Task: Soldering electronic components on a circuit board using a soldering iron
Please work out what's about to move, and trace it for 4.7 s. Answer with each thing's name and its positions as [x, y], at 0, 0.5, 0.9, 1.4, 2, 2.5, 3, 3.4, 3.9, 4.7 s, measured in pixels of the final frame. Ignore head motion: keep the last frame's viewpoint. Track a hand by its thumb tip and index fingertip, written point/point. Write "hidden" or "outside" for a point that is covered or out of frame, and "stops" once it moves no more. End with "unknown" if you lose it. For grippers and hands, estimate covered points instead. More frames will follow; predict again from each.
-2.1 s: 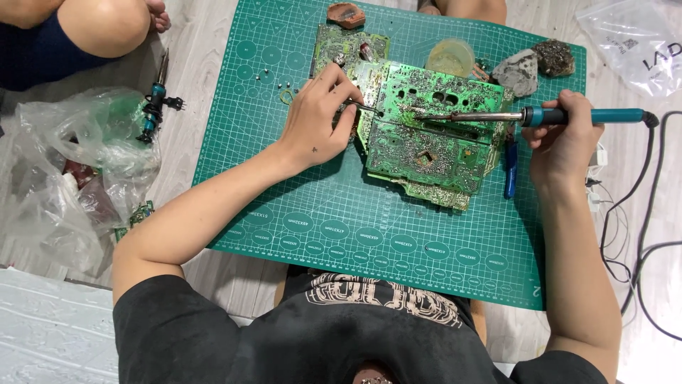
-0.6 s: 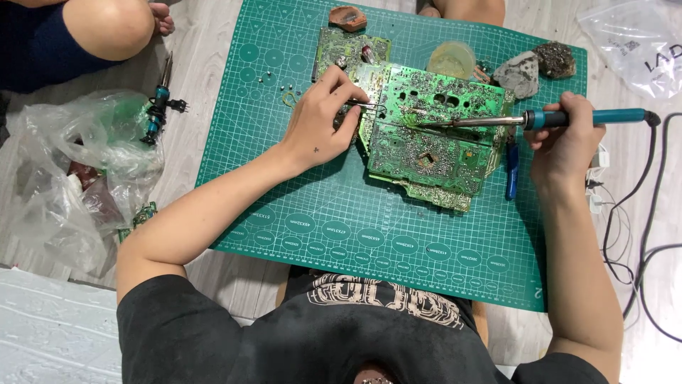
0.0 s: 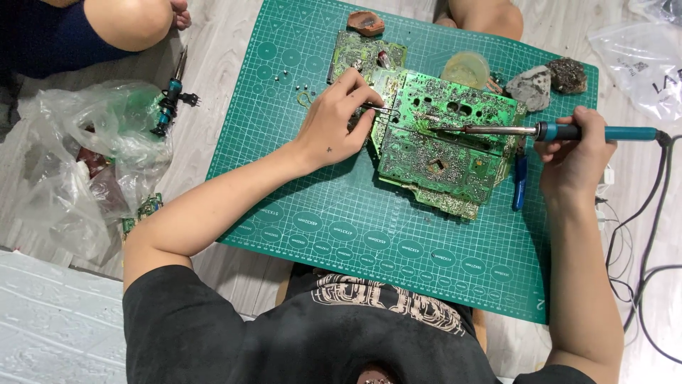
right hand: [586, 109]/[572, 122] [584, 114]/[572, 125] [582, 115]/[569, 127] [592, 114]/[578, 128] [585, 109]/[576, 122] [573, 116]/[572, 132] [574, 120]/[570, 128] [570, 110]/[572, 129] [569, 113]/[573, 133] [560, 117]/[565, 136]

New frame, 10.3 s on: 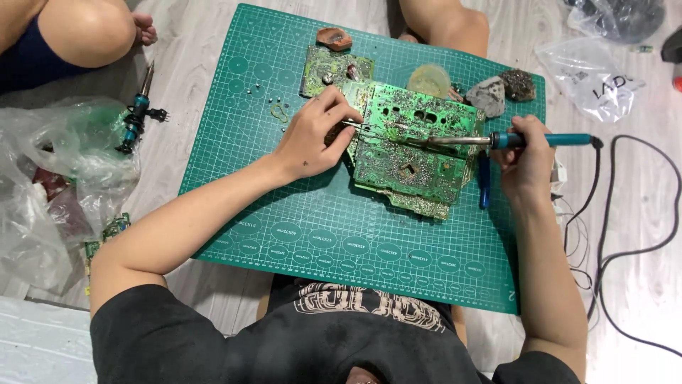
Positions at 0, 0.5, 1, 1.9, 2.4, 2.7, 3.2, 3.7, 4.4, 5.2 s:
teal soldering iron with long metal shaft: [500, 141] [506, 136] [512, 134] [503, 136] [513, 134] [513, 134] [511, 137] [507, 140] [507, 136] [500, 138]
metal tweezers: [350, 123] [356, 121] [355, 120] [357, 121] [357, 120] [357, 120] [355, 123] [354, 119] [348, 115] [347, 107]
left hand: [351, 128]/[357, 123] [356, 125]/[363, 121] [355, 126]/[363, 121] [356, 124]/[368, 121] [358, 126]/[365, 120] [358, 126]/[365, 120] [356, 125]/[366, 124] [354, 120]/[367, 119] [351, 117]/[362, 113] [346, 110]/[354, 106]
right hand: [519, 119]/[521, 132] [530, 117]/[529, 131] [537, 115]/[536, 131] [527, 115]/[520, 133] [540, 116]/[538, 131] [540, 117]/[539, 132] [536, 117]/[529, 136] [531, 118]/[522, 137] [530, 117]/[523, 137] [523, 117]/[516, 138]

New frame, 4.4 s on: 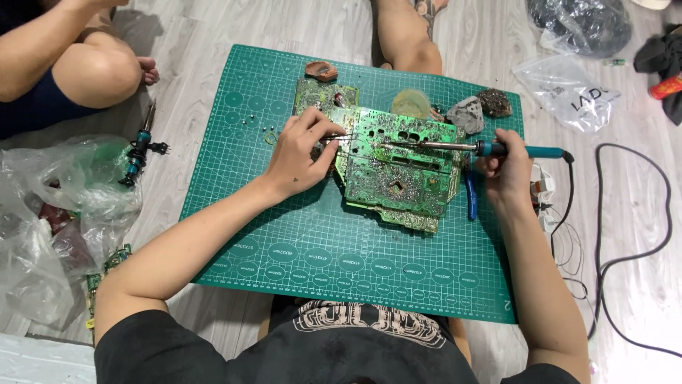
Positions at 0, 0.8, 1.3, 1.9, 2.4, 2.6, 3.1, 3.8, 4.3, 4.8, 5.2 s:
teal soldering iron with long metal shaft: [484, 148] [477, 150] [461, 137] [479, 149] [479, 142] stops
metal tweezers: [332, 138] [331, 130] [328, 123] [324, 115] [338, 149] [340, 151] [347, 156] stops
left hand: [335, 139]/[345, 135] [331, 133]/[338, 129] [328, 130]/[332, 124] [320, 118]/[326, 113] [349, 146]/[357, 142] [350, 150]/[358, 147] [353, 157]/[360, 153] stops
right hand: [502, 129]/[498, 148] [496, 130]/[492, 149] [473, 119]/[478, 133] [511, 113]/[490, 139] [511, 109]/[495, 134] [514, 110]/[499, 135] [511, 111]/[498, 134] [512, 115]/[516, 128] [510, 116]/[503, 131] stops

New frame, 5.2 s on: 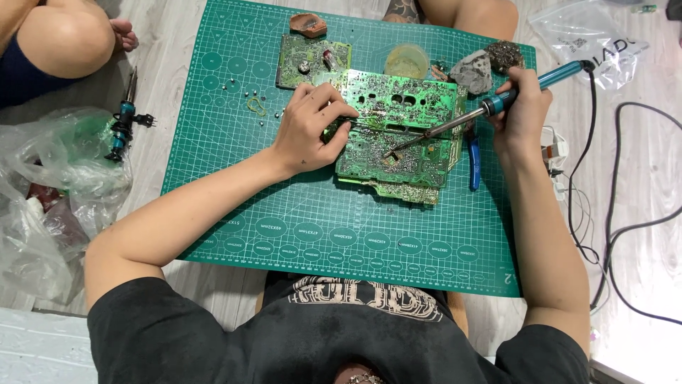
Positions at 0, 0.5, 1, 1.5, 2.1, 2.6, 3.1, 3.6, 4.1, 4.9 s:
teal soldering iron with long metal shaft: [492, 105] [494, 106] [493, 107] [493, 107] [495, 107] [497, 106] [488, 109] [487, 109] [485, 110] [481, 113]
metal tweezers: [341, 121] [341, 122] [344, 124] [346, 126] [347, 127] [347, 131] [351, 140] [351, 140] [350, 142] [347, 144]
left hand: [348, 123]/[354, 118] [349, 124]/[355, 119] [349, 127]/[355, 123] [351, 130]/[357, 125] [351, 132]/[357, 124] [351, 133]/[358, 127] [354, 142]/[360, 137] [354, 142]/[362, 137] [355, 143]/[361, 139] [349, 146]/[350, 141]

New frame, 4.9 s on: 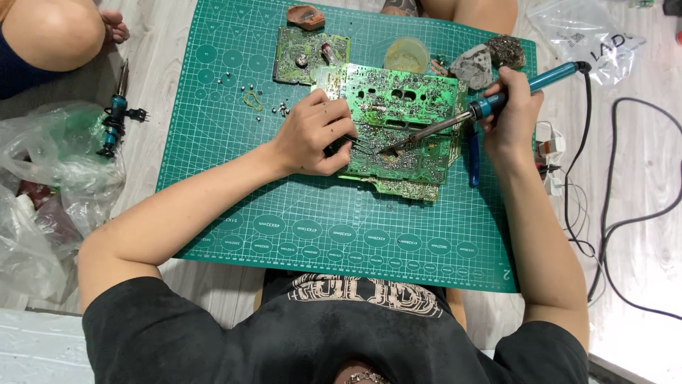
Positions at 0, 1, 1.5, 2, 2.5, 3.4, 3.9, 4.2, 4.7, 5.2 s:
teal soldering iron with long metal shaft: [481, 109] [495, 110] [494, 111] [477, 116] [474, 118] [471, 121] [474, 118] stops
right hand: [511, 70]/[500, 91] [523, 69]/[513, 93] [520, 69]/[510, 91] [504, 73]/[495, 92] [499, 79]/[495, 93] stops

